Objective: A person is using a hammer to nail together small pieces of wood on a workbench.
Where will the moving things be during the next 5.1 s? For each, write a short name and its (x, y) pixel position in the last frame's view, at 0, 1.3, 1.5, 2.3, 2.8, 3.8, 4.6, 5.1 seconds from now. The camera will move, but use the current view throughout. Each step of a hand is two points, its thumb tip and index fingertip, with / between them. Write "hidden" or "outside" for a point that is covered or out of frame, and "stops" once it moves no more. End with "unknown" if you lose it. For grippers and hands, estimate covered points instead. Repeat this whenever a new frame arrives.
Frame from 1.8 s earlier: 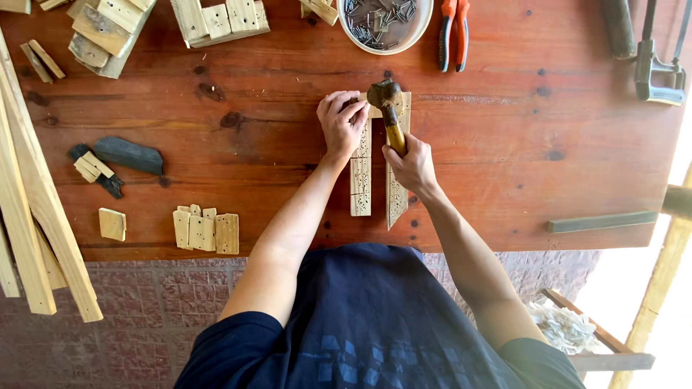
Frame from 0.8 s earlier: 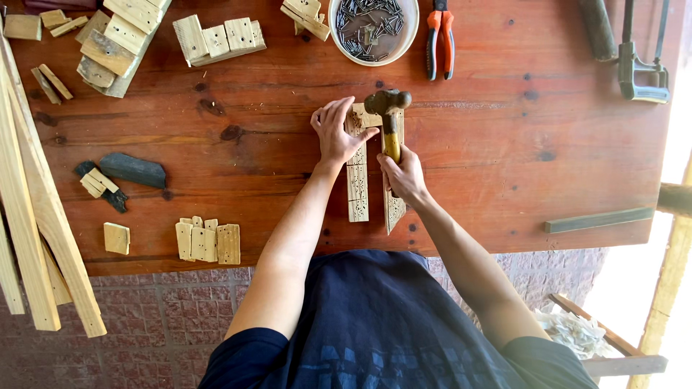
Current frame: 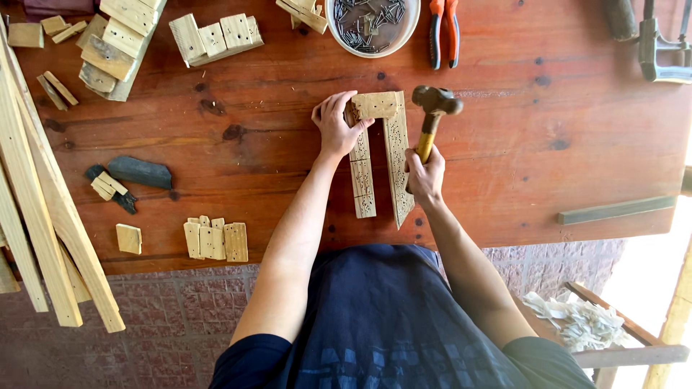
ball-peen hammer with yellow handle: (429, 126) (378, 114) (380, 113) (381, 105) (376, 106) (379, 115) (434, 171) (442, 181)
right hand: (409, 149)/(411, 154) (383, 147)/(391, 146) (384, 148)/(391, 148) (389, 142)/(398, 138) (380, 141)/(390, 134) (391, 154)/(398, 148) (413, 196)/(413, 194) (421, 202)/(422, 202)

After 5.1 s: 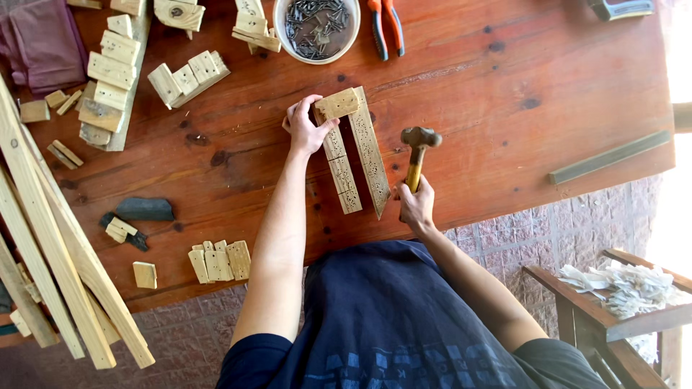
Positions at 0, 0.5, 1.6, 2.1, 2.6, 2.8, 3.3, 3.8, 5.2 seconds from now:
ball-peen hammer with yellow handle: (415, 161) (419, 115) stops
left hand: (340, 122)/(320, 98) (336, 121)/(319, 98) (351, 172)/(323, 161) (348, 173)/(325, 162) (323, 180)/(324, 172) (321, 181)/(323, 174) (267, 199)/(286, 176) (263, 203)/(286, 178) (310, 196)/(313, 190)
right hand: (398, 184)/(399, 185) (417, 141)/(430, 123) (364, 186)/(379, 151) (364, 190)/(381, 153) (369, 195)/(380, 153) (368, 193)/(380, 151) (398, 167)/(395, 150) (404, 166)/(397, 149) (385, 165)/(389, 148)

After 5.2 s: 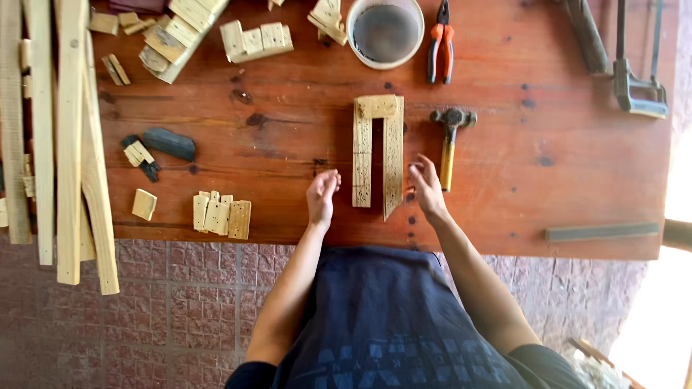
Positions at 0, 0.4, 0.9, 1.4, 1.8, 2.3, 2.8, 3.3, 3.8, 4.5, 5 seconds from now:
small rectangular wooden slat with holes: (240, 219) (240, 219) (240, 219) (246, 221) (264, 198) (339, 167) (381, 164) (386, 152) (384, 152) (378, 141) (378, 130)
left hand: (334, 175)/(337, 171) (305, 207)/(304, 203) (267, 251)/(265, 249) (236, 244)/(235, 239) (262, 218)/(262, 215) (336, 191)/(334, 187) (367, 172)/(364, 165) (380, 174)/(374, 167) (374, 154)/(370, 149) (368, 153)/(357, 144) (369, 139)/(352, 138)
right hand: (412, 166)/(418, 155) (362, 173)/(363, 166) (278, 217)/(279, 210) (249, 210)/(247, 201) (270, 193)/(265, 174) (346, 189)/(346, 177) (405, 160)/(404, 146) (397, 158)/(395, 154) (398, 144)/(400, 135) (393, 153)/(400, 129) (394, 142)/(398, 120)

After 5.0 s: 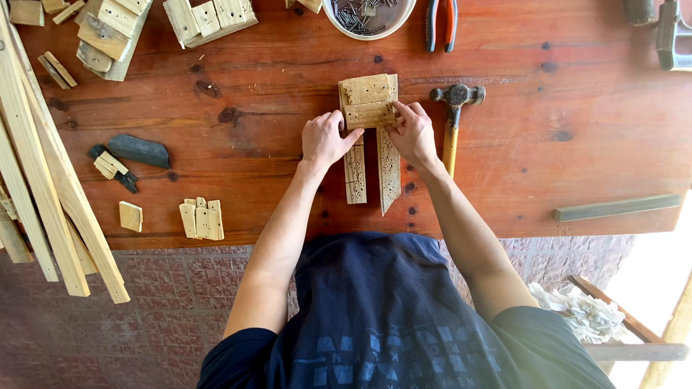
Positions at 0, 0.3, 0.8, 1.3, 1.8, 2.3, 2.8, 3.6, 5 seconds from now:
left hand: (360, 132)/(340, 131) (360, 131)/(340, 130) (362, 130)/(339, 128) (361, 128)/(339, 127) (355, 93)/(340, 82) (374, 59)/(359, 26) (374, 58)/(360, 27) (373, 56)/(361, 30) (387, 155)/(385, 148)
right hand: (389, 129)/(393, 103) (387, 128)/(393, 106) (387, 127)/(392, 106) (382, 125)/(390, 105) (390, 104)/(399, 88) (364, 16)/(360, 4) (356, 10)/(351, 3) (365, 3)/(363, 1) (387, 149)/(387, 147)

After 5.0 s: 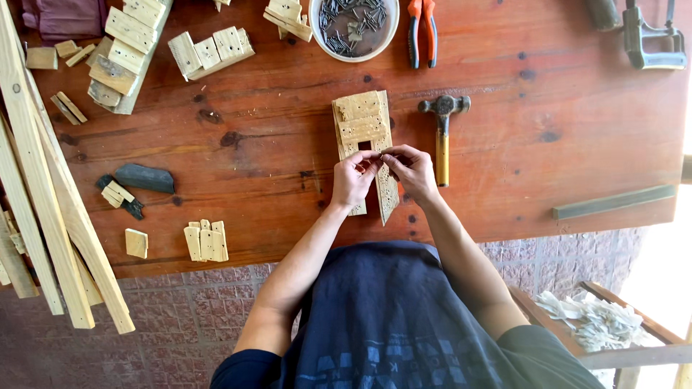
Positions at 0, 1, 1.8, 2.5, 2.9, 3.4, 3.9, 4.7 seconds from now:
ball-peen hammer with yellow handle: (442, 132) (441, 131) (436, 151) (437, 152) (437, 151) (421, 140) (415, 134) (405, 143)
small metal nail: (377, 157) (376, 149) (379, 123) stops
left hand: (384, 162)/(381, 155) (380, 151)/(378, 148) (378, 126)/(378, 126) (376, 125)/(376, 125) (376, 125)/(376, 125) (377, 127)/(377, 127) stops
right hand: (383, 155)/(383, 154) (427, 154)/(451, 139) (425, 162)/(432, 162) (427, 164)/(433, 163) (428, 163)/(432, 162) (406, 156)/(409, 146) (402, 152)/(404, 140) (404, 163)/(410, 158)

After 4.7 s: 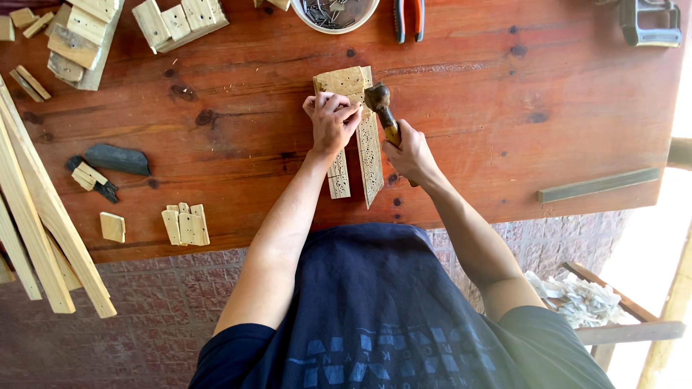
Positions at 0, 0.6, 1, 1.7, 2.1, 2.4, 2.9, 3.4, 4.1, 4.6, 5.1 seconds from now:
ball-peen hammer with yellow handle: (388, 123) (379, 121) (378, 122) (382, 127) (377, 129) (378, 128) (373, 129) (387, 136) (415, 129) (407, 128) (409, 121)
left hand: (358, 106)/(360, 110) (357, 107)/(357, 110) (357, 106)/(356, 109) (353, 119)/(345, 102) (357, 119)/(347, 103) (356, 120)/(348, 105) (355, 120)/(346, 104) (362, 109)/(361, 106) (363, 106)/(360, 108) (356, 123)/(354, 113) (341, 67)/(331, 41)
right hand: (387, 145)/(393, 139) (384, 145)/(387, 135) (381, 147)/(386, 139) (382, 149)/(387, 144) (380, 150)/(385, 143) (378, 150)/(384, 144) (374, 152)/(380, 145) (380, 155)/(385, 152) (404, 140)/(421, 124) (399, 137)/(413, 116) (358, 90)/(354, 80)

